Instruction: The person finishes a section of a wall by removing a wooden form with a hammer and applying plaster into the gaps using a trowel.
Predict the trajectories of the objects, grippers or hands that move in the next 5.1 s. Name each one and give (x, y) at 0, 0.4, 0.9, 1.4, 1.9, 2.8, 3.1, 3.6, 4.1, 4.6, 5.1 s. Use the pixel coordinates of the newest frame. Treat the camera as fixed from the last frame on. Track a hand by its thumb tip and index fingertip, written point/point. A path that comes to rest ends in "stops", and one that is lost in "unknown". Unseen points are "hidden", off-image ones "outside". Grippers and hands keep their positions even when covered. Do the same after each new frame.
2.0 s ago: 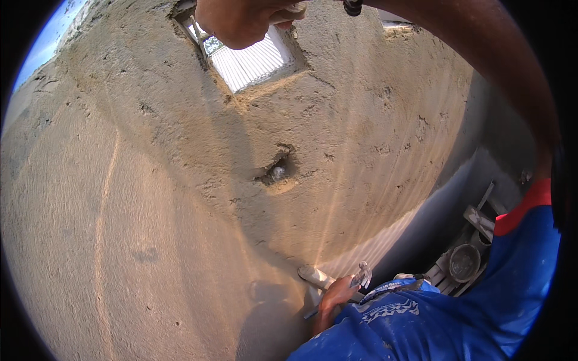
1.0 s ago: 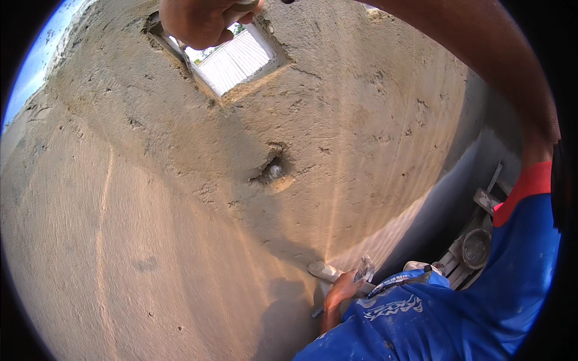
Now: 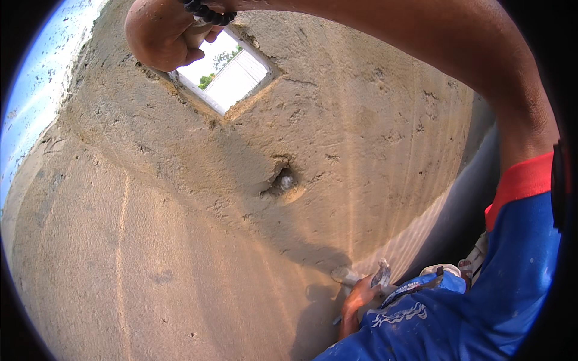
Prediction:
pointed steel trowel with wooden handle: (185, 50) (225, 71) (208, 75) (205, 77) (216, 87) (218, 76) (237, 66) (211, 21) (251, 35) (212, 12) (214, 45)
metal claw hammer: (367, 289) (368, 289) (369, 285) (371, 285) (372, 287) (373, 285) (375, 286) (374, 285) (376, 285) stops
left hand: (381, 285)/(378, 280) (381, 287)/(378, 281) (383, 283)/(381, 277) (387, 279)/(384, 271) (388, 280)/(385, 276) (388, 280)/(384, 275) (390, 282)/(387, 276) (388, 282)/(384, 276) (390, 280)/(385, 275) stops
right hand: (238, 80)/(231, 75) (239, 71)/(236, 68) (235, 41)/(254, 32) (231, 34)/(257, 17) (241, 53)/(252, 47) (234, 20)/(237, 23) (241, 12)/(249, 17) outside outside outside (261, 26)/(244, 18)

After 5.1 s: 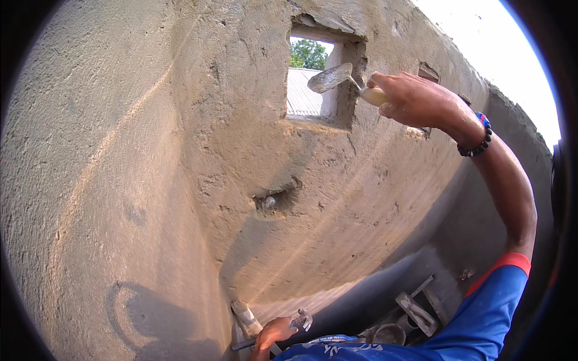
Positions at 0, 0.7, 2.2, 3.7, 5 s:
pointed steel trowel with wooden handle: (345, 76) (351, 45) (350, 49) (330, 59) (324, 95)
right hand: (385, 103)/(377, 86) (365, 78)/(367, 65) (380, 93)/(369, 68) (360, 97)/(346, 79) (342, 108)/(338, 109)

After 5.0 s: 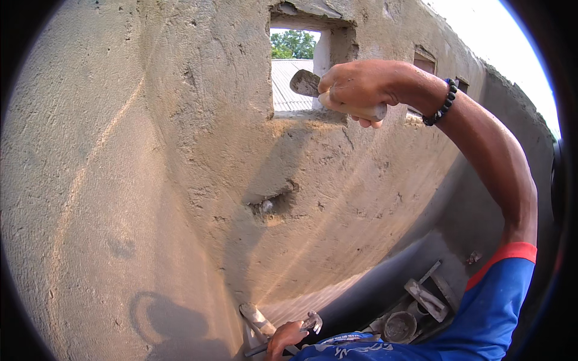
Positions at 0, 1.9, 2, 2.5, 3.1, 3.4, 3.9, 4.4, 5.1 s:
pointed steel trowel with wooden handle: (316, 87) (360, 112) (369, 112) (374, 173) (364, 232) (387, 223) (468, 147) (460, 196) (415, 257)
metal claw hammer: (291, 333) (307, 337) (308, 337) (310, 341) (321, 334) (317, 322) (338, 289) (364, 282) (353, 318)
left hand: (308, 333)/(301, 329) (321, 338)/(314, 333) (321, 338)/(314, 333) (325, 339)/(319, 337) (334, 327)/(328, 329) (331, 314)/(324, 311) (348, 285)/(343, 286) (374, 280)/(368, 279) (363, 316)/(355, 314)
right hand: (338, 100)/(333, 101) (404, 134)/(379, 118) (416, 135)/(387, 120) (408, 209)/(396, 184) (396, 250)/(388, 235) (411, 247)/(405, 234) (472, 183)/(473, 163) (451, 224)/(450, 222) (419, 279)/(420, 276)

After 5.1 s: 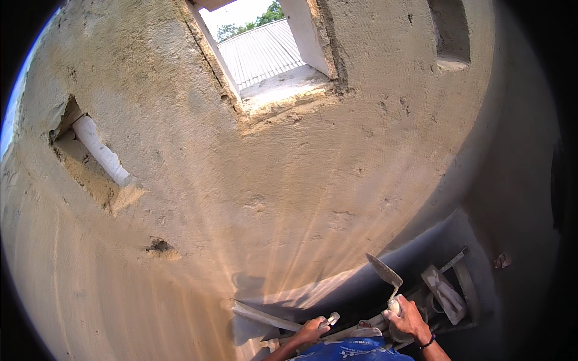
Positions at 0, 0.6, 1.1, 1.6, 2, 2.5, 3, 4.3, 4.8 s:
pointed steel trowel with wooden handle: (393, 279) (370, 288) (360, 292) (369, 295) (367, 296) (364, 299) (341, 308) (465, 86) (460, 2)
metal claw hammer: (320, 327) (314, 343) (304, 354) (312, 360) outside (314, 359) hidden hidden hidden
left hand: (330, 328)/(326, 322) (321, 343)/(317, 344) (310, 354)/(305, 356) (315, 360)/outside (312, 356)/(310, 356) (315, 355)/(310, 355) (294, 337)/(291, 335) (319, 76)/(268, 43) outside
right hand: (386, 314)/(394, 305) (384, 312)/(386, 304) (377, 312)/(378, 304) (379, 315)/(382, 307) (375, 310)/(378, 304) (373, 315)/(375, 304) (350, 325)/(349, 315) (496, 163)/(498, 117) (510, 93)/(504, 49)

